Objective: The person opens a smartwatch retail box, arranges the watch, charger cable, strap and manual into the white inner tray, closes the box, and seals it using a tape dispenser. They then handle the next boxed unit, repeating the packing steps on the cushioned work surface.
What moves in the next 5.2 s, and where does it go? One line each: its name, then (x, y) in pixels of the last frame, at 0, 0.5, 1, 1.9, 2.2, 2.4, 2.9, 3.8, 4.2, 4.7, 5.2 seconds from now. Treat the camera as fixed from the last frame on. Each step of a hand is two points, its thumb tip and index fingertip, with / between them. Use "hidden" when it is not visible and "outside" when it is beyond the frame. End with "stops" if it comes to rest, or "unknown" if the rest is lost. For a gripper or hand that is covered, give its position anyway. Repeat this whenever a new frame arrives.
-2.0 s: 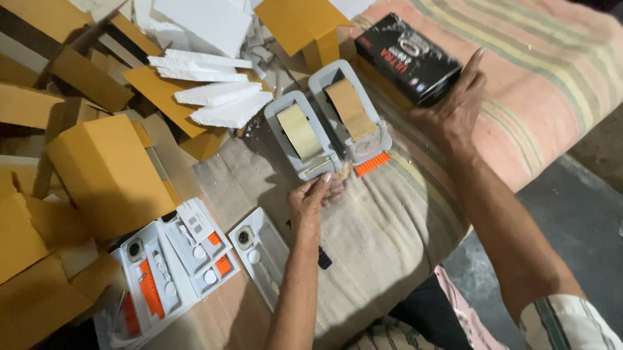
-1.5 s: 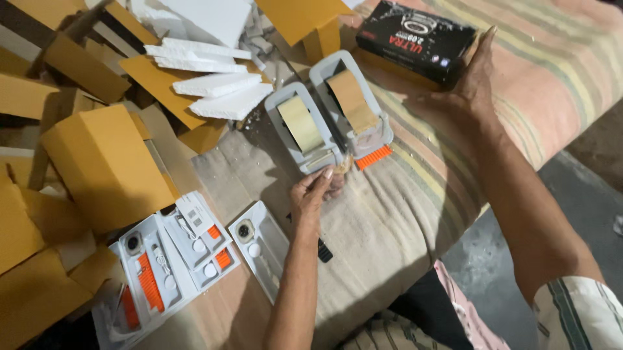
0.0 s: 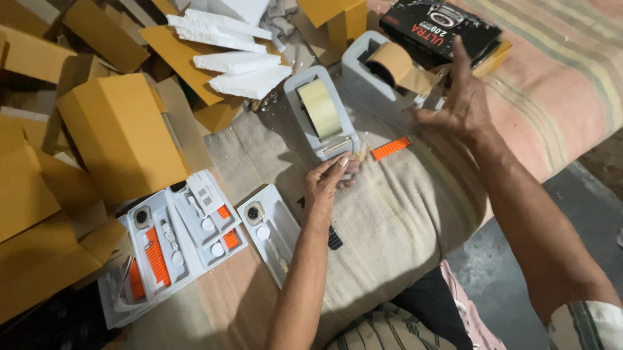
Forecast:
grey dispenser with brown tape: (391, 76) (398, 75) (405, 97) stops
orange ribbed watch strap: (391, 148) (391, 148) (378, 154) (431, 138) stops
piece of clear tape: (349, 164) (347, 165) (348, 163) (352, 158) (354, 170) (353, 175) (356, 167) (357, 217) (327, 300) (315, 310) (308, 297)
left hand: (344, 160)/(349, 154) (341, 161)/(346, 154) (342, 159)/(348, 151) (351, 164)/(356, 163) (356, 177)/(357, 170) (359, 184)/(354, 173) (351, 148)/(353, 148) (345, 209)/(344, 197) (322, 308)/(314, 285) (288, 346)/(288, 317) (282, 322)/(280, 291)
right hand: (408, 116)/(460, 34) (399, 120)/(471, 57) (383, 163)/(378, 147) (366, 152)/(361, 159) (366, 167)/(361, 173) (365, 171)/(364, 177) (362, 173)/(364, 185) (367, 217)/(367, 225) (342, 293)/(333, 291) (333, 300)/(303, 284) (319, 293)/(318, 300)

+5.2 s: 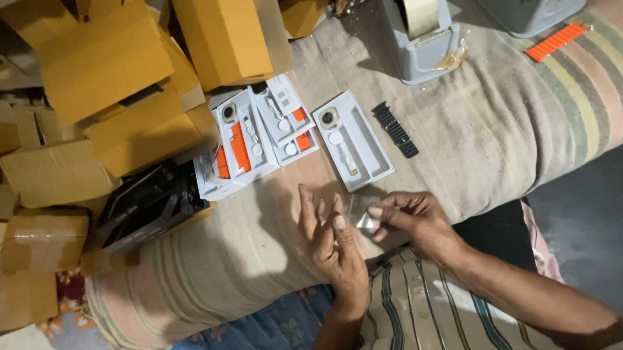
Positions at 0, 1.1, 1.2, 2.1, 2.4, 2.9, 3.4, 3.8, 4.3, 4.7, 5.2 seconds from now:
piece of clear tape: (365, 214) (383, 128) (382, 131) (365, 140) (363, 141) (363, 143) (366, 140) (364, 140) (361, 140) (360, 141) (355, 138)
left hand: (338, 220)/(340, 197) (377, 195)/(347, 172) (377, 196)/(344, 171) (371, 185)/(363, 155) (355, 158)/(360, 161) (353, 161)/(356, 163) (352, 160)/(356, 162) (353, 160)/(358, 160) (346, 165)/(353, 162) (347, 157)/(347, 153) (368, 169)/(357, 158)
right hand: (377, 211)/(374, 219) (393, 123)/(396, 119) (392, 124)/(396, 121) (375, 138)/(380, 133) (372, 140)/(378, 137) (375, 143)/(378, 142) (376, 137)/(379, 135) (374, 140)/(377, 137) (370, 141)/(376, 138) (370, 141)/(375, 138) (361, 133)/(378, 138)

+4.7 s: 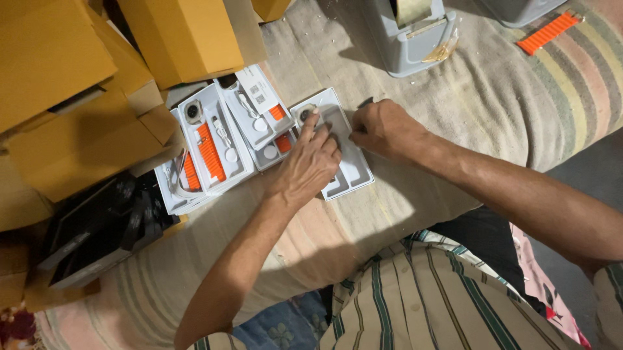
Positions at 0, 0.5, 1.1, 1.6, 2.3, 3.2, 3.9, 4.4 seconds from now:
left hand: (330, 155)/(329, 150) (355, 168)/(343, 158) (377, 162)/(363, 150) (363, 153)/(354, 150) (363, 142)/(350, 142) (355, 147)/(351, 146) (351, 147)/(349, 148) (346, 150)/(343, 151)
right hand: (354, 137)/(358, 133) (346, 130)/(363, 134) (358, 119)/(371, 132) (342, 116)/(367, 136) (328, 110)/(381, 136) (326, 138)/(370, 121) (395, 130)/(383, 125) (400, 124)/(388, 131)

